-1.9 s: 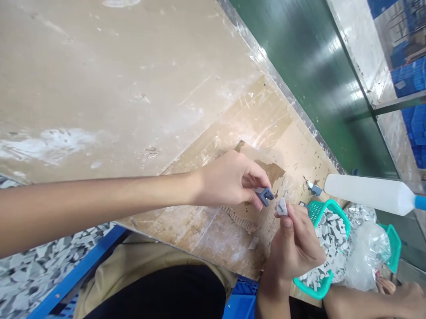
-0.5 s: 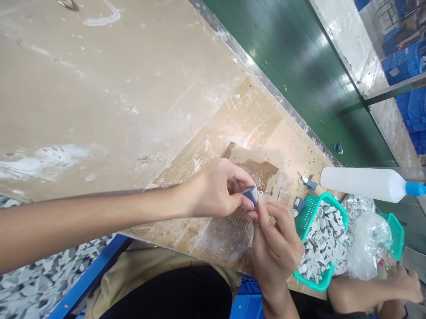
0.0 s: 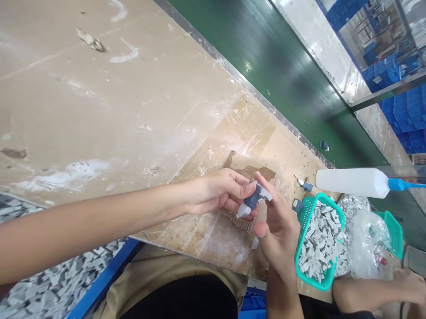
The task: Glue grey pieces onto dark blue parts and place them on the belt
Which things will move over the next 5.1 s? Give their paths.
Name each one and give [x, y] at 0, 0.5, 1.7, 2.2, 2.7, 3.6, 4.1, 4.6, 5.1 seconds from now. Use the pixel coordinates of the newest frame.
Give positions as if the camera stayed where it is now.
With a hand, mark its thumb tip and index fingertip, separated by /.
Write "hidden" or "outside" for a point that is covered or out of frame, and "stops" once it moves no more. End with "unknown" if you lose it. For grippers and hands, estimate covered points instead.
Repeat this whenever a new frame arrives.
dark blue plastic part: [252, 199] [243, 209] [301, 98] [299, 75] outside stops
dark blue plastic part: [324, 145] [324, 145] [324, 145] [324, 145] [307, 117] [236, 136] [242, 127] [251, 133] [256, 166]
small grey plastic piece: [264, 192] [261, 203] [284, 97] [264, 49] outside stops
small grey plastic piece: hidden hidden hidden hidden [269, 226] [255, 187] [259, 191] [256, 192] [271, 198]
left hand: [268, 193]/[260, 202] [262, 205]/[258, 208] [287, 102]/[276, 91] [280, 78]/[273, 72] [294, 120]/[294, 112] [246, 142]/[247, 118] [250, 135]/[248, 118] [251, 135]/[255, 124] [256, 177]/[257, 165]
right hand: [252, 224]/[257, 180] [228, 241]/[251, 188] [312, 222]/[312, 225] [339, 235]/[328, 226] [328, 266]/[311, 250] [258, 202]/[257, 192] [252, 201]/[248, 193] [252, 202]/[247, 191] [268, 202]/[270, 193]

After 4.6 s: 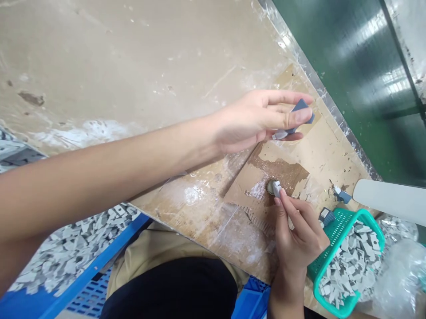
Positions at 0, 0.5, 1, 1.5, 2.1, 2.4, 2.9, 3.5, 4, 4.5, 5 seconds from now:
dark blue plastic part: [299, 115] [291, 161] [284, 202] [278, 196] [265, 163] [255, 148] [272, 62] [292, 34] stops
dark blue plastic part: [343, 196] [343, 196] [343, 196] [343, 196] [343, 196] [343, 196] [343, 196] [343, 196] [358, 179] [311, 146] [302, 136]
small grey plastic piece: [276, 188] [294, 199] [284, 208] [275, 195] [268, 152] [258, 139] [277, 93] [298, 40] stops
small grey plastic piece: hidden hidden hidden hidden hidden hidden hidden hidden outside [301, 198] [279, 188]
left hand: [305, 117]/[312, 101] [296, 176]/[301, 161] [301, 223]/[303, 204] [304, 215]/[300, 202] [307, 177]/[311, 168] [299, 168]/[305, 159] [333, 82]/[336, 60] [360, 124]/[363, 114] [360, 190]/[361, 183] [330, 158]/[309, 149] [311, 145]/[306, 141]
right hand: [279, 202]/[281, 191] [303, 210]/[315, 201] [310, 222]/[325, 214] [300, 218]/[314, 204] [362, 264]/[384, 254] outside/[411, 310] [363, 259]/[357, 253] [368, 258]/[361, 257] outside/[406, 306] [303, 213]/[303, 200] [281, 204]/[284, 191]

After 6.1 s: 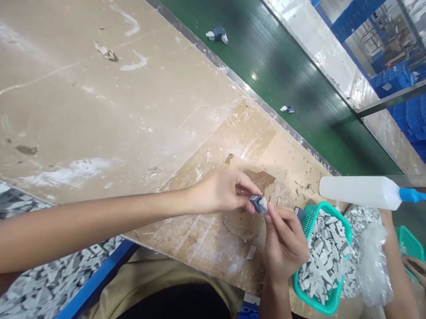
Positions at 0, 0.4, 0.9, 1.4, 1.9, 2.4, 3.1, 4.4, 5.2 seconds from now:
dark blue plastic part: [257, 203] [259, 201] [262, 199] [267, 190] [246, 72] [267, 73] [268, 18] stops
dark blue plastic part: [288, 109] [288, 109] [288, 109] [288, 109] [288, 109] [284, 127] [277, 153] [248, 136] [258, 195]
small grey plastic piece: [264, 205] [265, 202] [270, 197] [291, 187] hidden hidden [275, 22] stops
small grey plastic piece: hidden hidden hidden hidden hidden hidden [314, 290] [246, 194] [280, 208]
left hand: [252, 208]/[265, 204] [257, 208]/[266, 207] [253, 204]/[259, 203] [249, 181]/[253, 168] [243, 77]/[234, 71] [266, 78]/[263, 65] [275, 154]/[275, 147] [258, 136]/[255, 144] [260, 206]/[267, 198]
right hand: [270, 216]/[270, 207] [270, 215]/[265, 204] [264, 217]/[264, 198] [340, 251]/[334, 231] [323, 246]/[315, 237] [331, 247]/[324, 244] [331, 302]/[304, 283] [251, 205]/[249, 194] [286, 216]/[287, 208]

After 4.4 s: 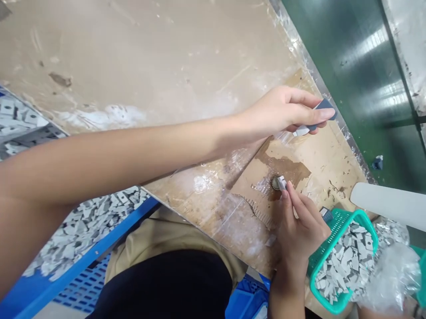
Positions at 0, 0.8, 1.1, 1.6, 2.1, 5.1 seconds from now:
dark blue plastic part: [321, 113] [338, 189] [352, 200] [346, 195] [314, 157] hidden
small grey plastic piece: [282, 183] [385, 211] [366, 207] [338, 192] [312, 148] hidden
left hand: [332, 116]/[323, 126] [304, 200]/[316, 193] [302, 200]/[323, 205] [305, 199]/[316, 201] [304, 161]/[314, 147] unknown
right hand: [285, 194]/[287, 183] [336, 219]/[347, 212] [328, 217]/[340, 209] [313, 211]/[331, 198] unknown

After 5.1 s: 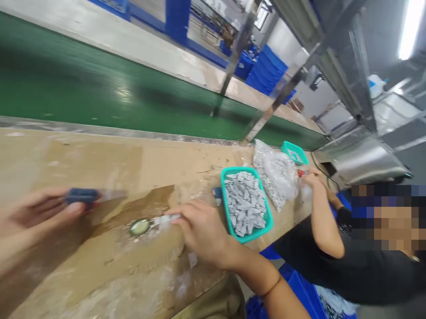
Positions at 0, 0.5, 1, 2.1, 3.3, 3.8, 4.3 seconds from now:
dark blue plastic part: hidden [63, 199] [75, 199] [132, 235] [89, 215] [109, 164] [102, 108]
small grey plastic piece: [166, 219] [170, 218] [147, 226] [159, 225] [97, 201] [116, 162] hidden
right hand: [173, 219]/[165, 217] [164, 229]/[151, 223] [147, 236]/[109, 240] [158, 232]/[123, 233] [240, 148]/[240, 156] unknown

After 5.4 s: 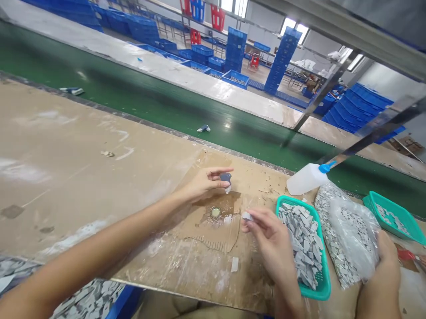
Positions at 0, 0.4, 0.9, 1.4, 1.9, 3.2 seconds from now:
dark blue plastic part: [226, 180] [200, 168] [201, 172] [207, 180] [221, 209] [209, 192]
small grey plastic piece: [247, 216] [221, 209] [210, 214] [210, 213] [228, 207] [210, 185]
left hand: [233, 186]/[233, 173] [206, 172]/[206, 168] [207, 172]/[206, 175] [211, 184]/[210, 182] [219, 216]/[223, 213] [208, 193]/[212, 182]
right hand: [250, 221]/[245, 213] [222, 217]/[222, 208] [219, 221]/[208, 212] [219, 218]/[209, 213] [233, 213]/[229, 205] [248, 209]/[256, 192]

